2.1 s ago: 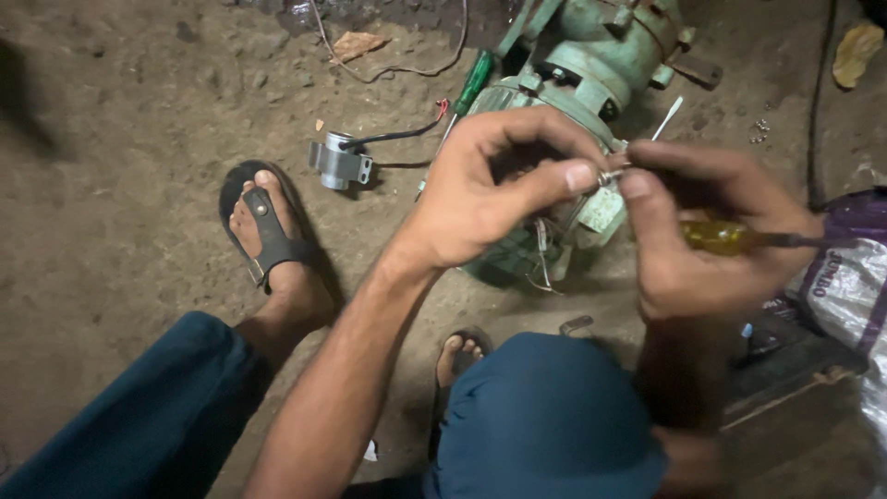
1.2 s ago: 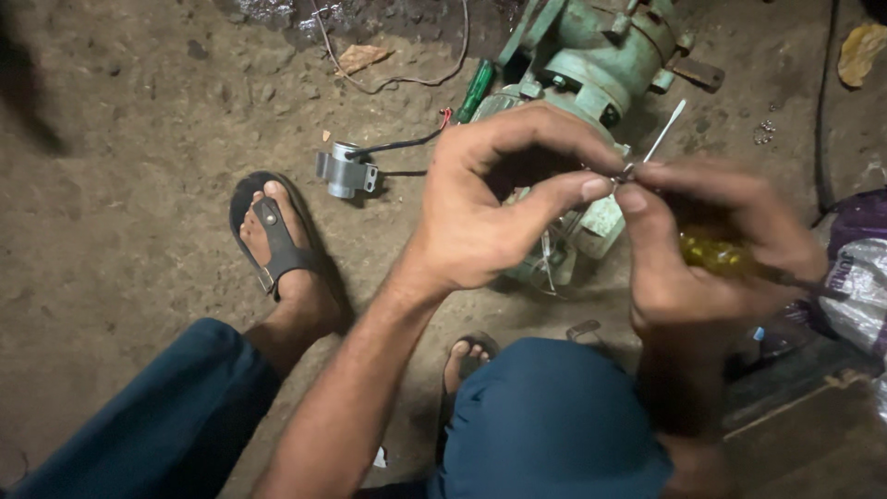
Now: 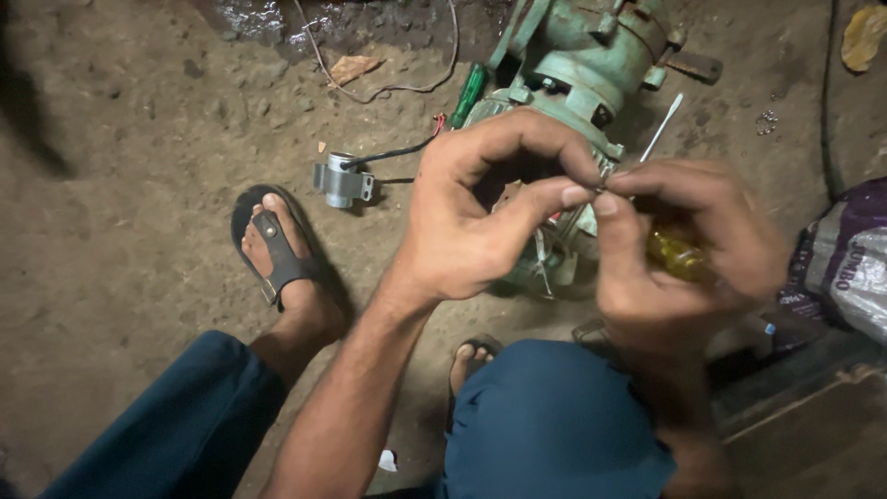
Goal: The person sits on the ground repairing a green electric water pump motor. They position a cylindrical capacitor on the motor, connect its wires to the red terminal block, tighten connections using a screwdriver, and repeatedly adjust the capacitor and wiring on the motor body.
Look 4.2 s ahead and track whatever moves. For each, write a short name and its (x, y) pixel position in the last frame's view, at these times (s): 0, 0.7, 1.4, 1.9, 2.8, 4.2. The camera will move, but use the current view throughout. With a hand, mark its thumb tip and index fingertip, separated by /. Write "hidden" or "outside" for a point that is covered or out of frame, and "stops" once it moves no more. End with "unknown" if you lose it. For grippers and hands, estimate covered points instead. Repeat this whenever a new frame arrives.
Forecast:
silver cylindrical capacitor with bracket and wires: (338, 182) (338, 182) (338, 182) (338, 182) (353, 183) (514, 176)
yellow-handled screwdriver: (683, 258) (758, 217) (800, 194) (609, 173) (660, 171) (628, 196)
small metal screw: (600, 187) (475, 176) hidden hidden hidden (566, 195)
left hand: (568, 191)/(577, 182) (465, 181)/(464, 162) (497, 168)/(497, 154) (503, 156)/(513, 134) (376, 190)/(354, 161) (543, 204)/(528, 150)
right hand: (606, 180)/(625, 176) (725, 166)/(734, 159) (752, 166)/(760, 155) (549, 154)/(555, 141) (594, 168)/(605, 158) (577, 197)/(583, 188)

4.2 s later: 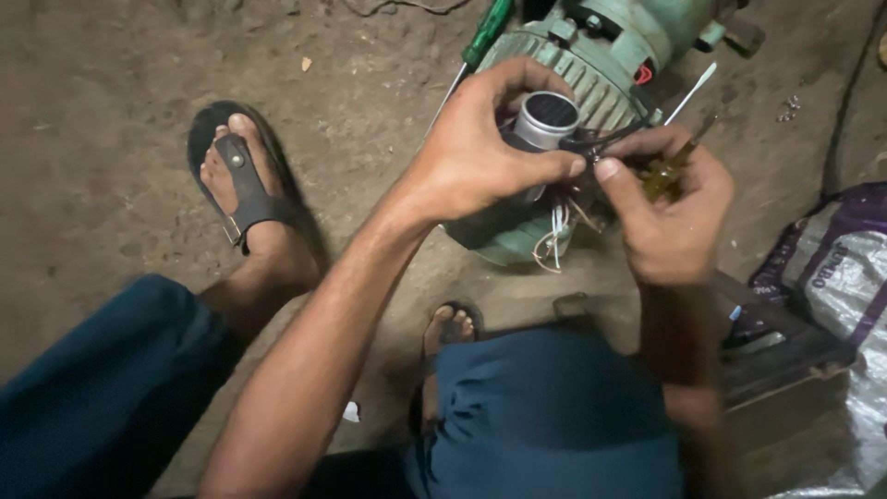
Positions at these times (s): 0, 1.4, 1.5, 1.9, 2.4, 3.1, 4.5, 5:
silver cylindrical capacitor with bracket and wires: (543, 128) (566, 143) (567, 145) (562, 156) (549, 144) (547, 145) (511, 90) (508, 91)
yellow-handled screwdriver: (668, 169) (699, 184) (696, 187) (691, 188) (671, 189) (648, 196) (627, 147) (644, 158)
left hand: (572, 167)/(564, 99) (588, 179)/(591, 112) (587, 182)/(592, 117) (582, 194)/(599, 139) (581, 178)/(583, 123) (574, 171)/(573, 128) (536, 130)/(514, 108) (536, 127)/(510, 120)
right hand: (607, 164)/(617, 153) (623, 170)/(642, 161) (622, 171)/(643, 158) (618, 175)/(626, 166) (605, 173)/(616, 163) (596, 169)/(608, 167) (597, 149)/(601, 133) (611, 159)/(626, 123)

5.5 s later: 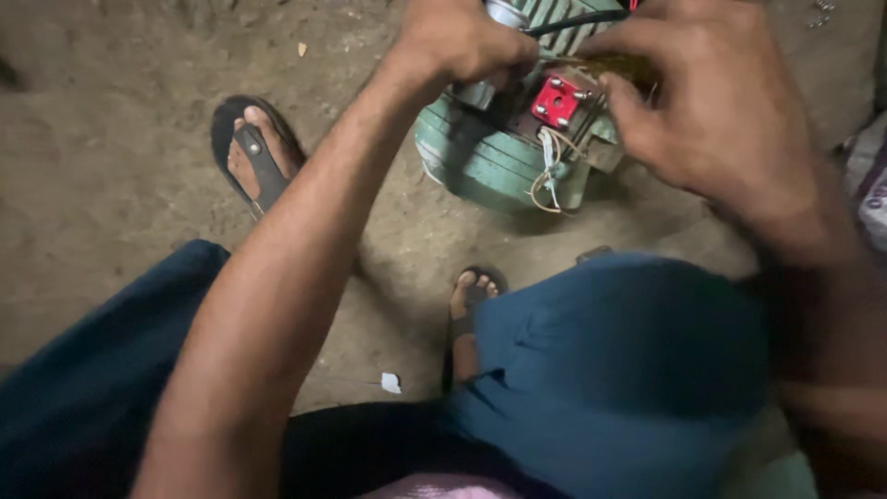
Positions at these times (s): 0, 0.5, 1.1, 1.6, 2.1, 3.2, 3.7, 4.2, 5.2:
silver cylindrical capacitor with bracket and wires: (499, 25) (516, 19) (531, 13) (540, 11) (560, 32) hidden hidden hidden (549, 21)
yellow-handled screwdriver: (617, 67) (598, 72) hidden hidden hidden hidden hidden hidden (592, 55)
left hand: (528, 57)/(500, 63) (538, 63)/(504, 44) (552, 49)/(520, 48) (549, 55)/(524, 42) (548, 54)/(534, 44) (548, 52)/(531, 42) unknown
right hand: (606, 88)/(597, 51) (594, 92)/(575, 54) (597, 95)/(596, 53) (604, 69)/(593, 44) (607, 58)/(603, 36) (608, 43)/(616, 28) (610, 61)/(638, 43) (609, 57)/(600, 40) (624, 61)/(624, 39)

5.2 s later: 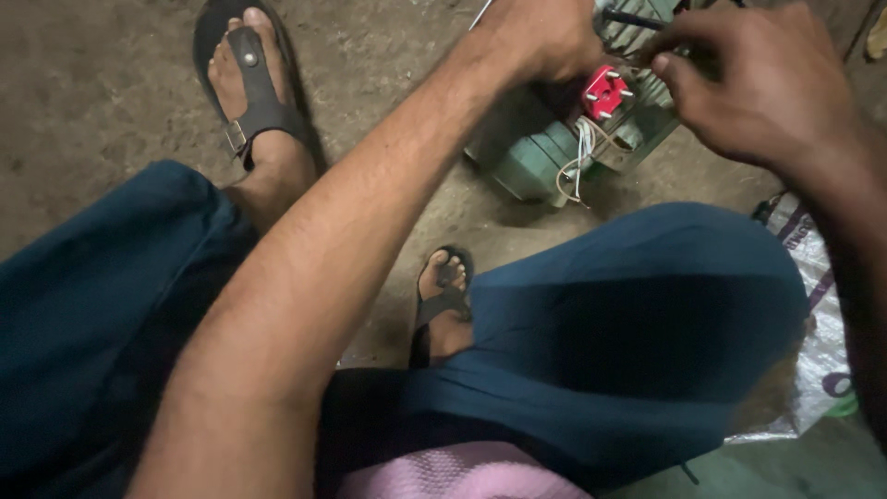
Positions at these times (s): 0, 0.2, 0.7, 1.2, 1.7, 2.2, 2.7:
silver cylindrical capacitor with bracket and wires: (599, 17) (597, 8) (586, 16) (586, 12) (600, 0) stops
yellow-handled screwdriver: (640, 58) (691, 76) (649, 57) (672, 42) stops
left hand: (589, 58)/(579, 25) (589, 55)/(580, 15) (594, 60)/(584, 11) (587, 49)/(576, 8) (605, 54)/outside (591, 51)/(580, 4) (604, 50)/outside
right hand: (671, 71)/(670, 52) (696, 92)/(701, 63) (621, 55)/(623, 29) (628, 53)/(634, 35) (627, 48)/(618, 35) (625, 47)/(615, 31) (625, 44)/(606, 38)

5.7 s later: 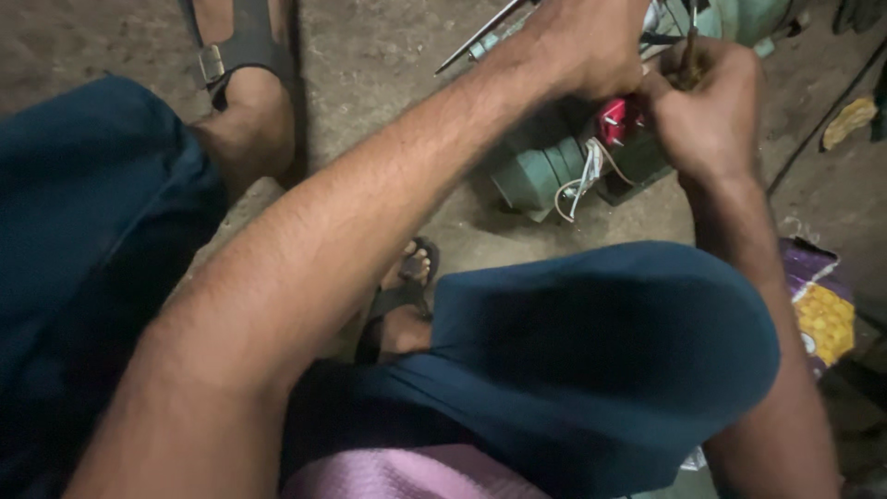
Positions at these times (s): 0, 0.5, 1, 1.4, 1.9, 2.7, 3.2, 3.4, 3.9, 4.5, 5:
silver cylindrical capacitor with bracket and wires: (649, 19) (645, 26) (656, 21) (645, 26) (652, 33) (612, 44) (635, 55) (650, 57) (659, 60) (652, 56) (629, 50)
yellow-handled screwdriver: (689, 62) (691, 63) (692, 62) (700, 66) (693, 74) (672, 82) (718, 107) (724, 116) (716, 118) (724, 122) (715, 123)
left hand: (659, 94)/(636, 17) (643, 78)/(618, 62) (657, 87)/(640, 38) (633, 82)/(635, 31) (631, 75)/(639, 28) (603, 77)/(601, 38) (632, 82)/(637, 34) (644, 87)/(660, 33) (654, 98)/(664, 30) (652, 89)/(684, 4) (642, 89)/(644, 11)
right hand: (637, 77)/(652, 87) (640, 72)/(650, 74) (642, 74)/(651, 77) (646, 77)/(652, 73) (647, 81)/(654, 78) (626, 82)/(636, 84) (658, 86)/(667, 79) (672, 96)/(666, 84) (662, 105)/(657, 102) (669, 115)/(665, 99) (658, 102)/(665, 82)

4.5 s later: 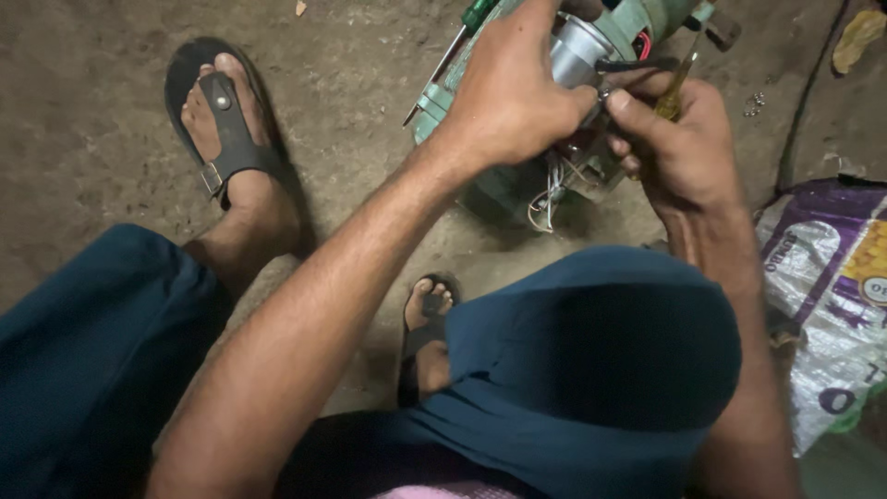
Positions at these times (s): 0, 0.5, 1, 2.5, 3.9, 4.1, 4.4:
silver cylindrical capacitor with bracket and wires: (575, 55) (559, 53) (561, 58) (545, 66) (541, 78) stops
yellow-handled screwdriver: (674, 93) (665, 97) (660, 104) (679, 93) (682, 109) (680, 113) (697, 122)
left hand: (587, 84)/(588, 1) (583, 86)/(563, 15) (586, 92)/(558, 28) (574, 73)/(567, 41) (566, 91)/(579, 40) (567, 90)/(578, 39) (573, 85)/(566, 33)
right hand: (615, 102)/(610, 87) (601, 93)/(603, 72) (605, 96)/(608, 89) (607, 100)/(609, 83) (610, 96)/(616, 83) (613, 97)/(618, 91) (631, 91)/(640, 85)

